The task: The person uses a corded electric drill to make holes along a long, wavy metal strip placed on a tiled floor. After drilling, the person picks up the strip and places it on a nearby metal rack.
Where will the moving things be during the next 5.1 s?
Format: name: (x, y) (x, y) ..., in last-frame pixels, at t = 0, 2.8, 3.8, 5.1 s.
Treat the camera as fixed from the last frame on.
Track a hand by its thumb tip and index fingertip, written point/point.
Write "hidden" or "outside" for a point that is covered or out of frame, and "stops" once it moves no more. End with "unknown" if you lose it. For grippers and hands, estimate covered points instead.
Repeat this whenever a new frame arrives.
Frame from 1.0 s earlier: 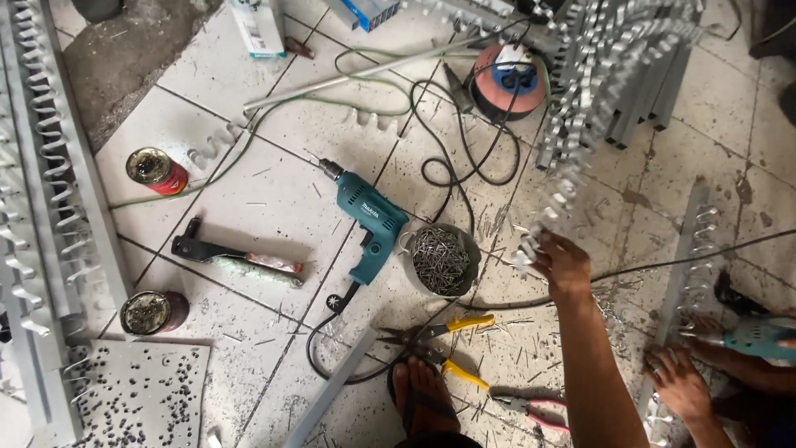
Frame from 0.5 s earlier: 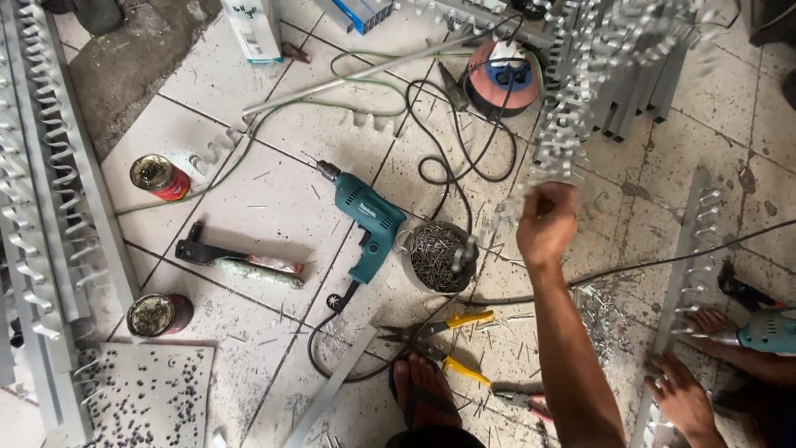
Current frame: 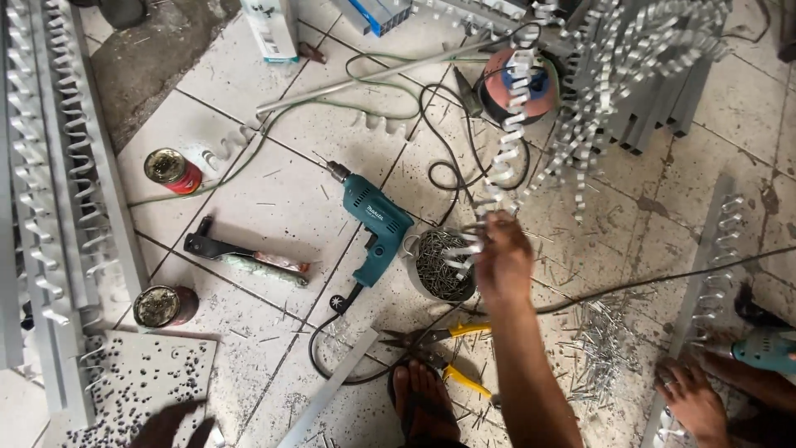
long wavy metal strip: (514, 124) outside outside outside
second wavy metal strip: (560, 156) (454, 247) stops
left hand: (210, 418)/(205, 395) outside outside (250, 350)/(239, 347)
right hand: (487, 224)/(497, 224) (239, 417)/(227, 424) outside (362, 245)/(393, 217)

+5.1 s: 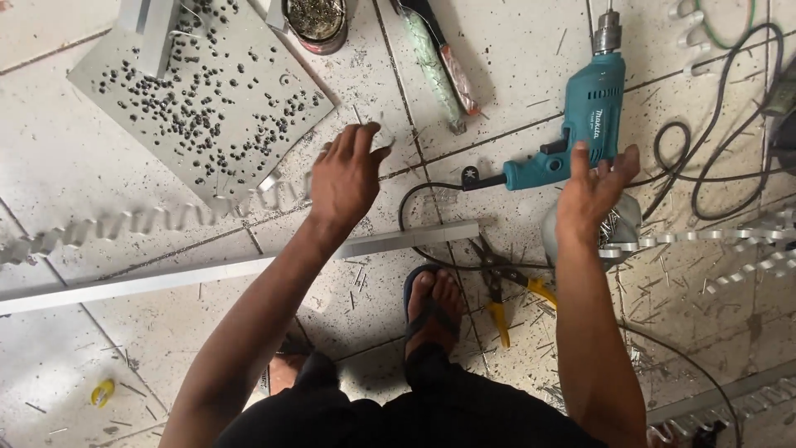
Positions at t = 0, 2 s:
left hand: (388, 148)/(377, 133) (429, 168)/(438, 155)
right hand: (578, 143)/(637, 145) (203, 426)/(179, 413)

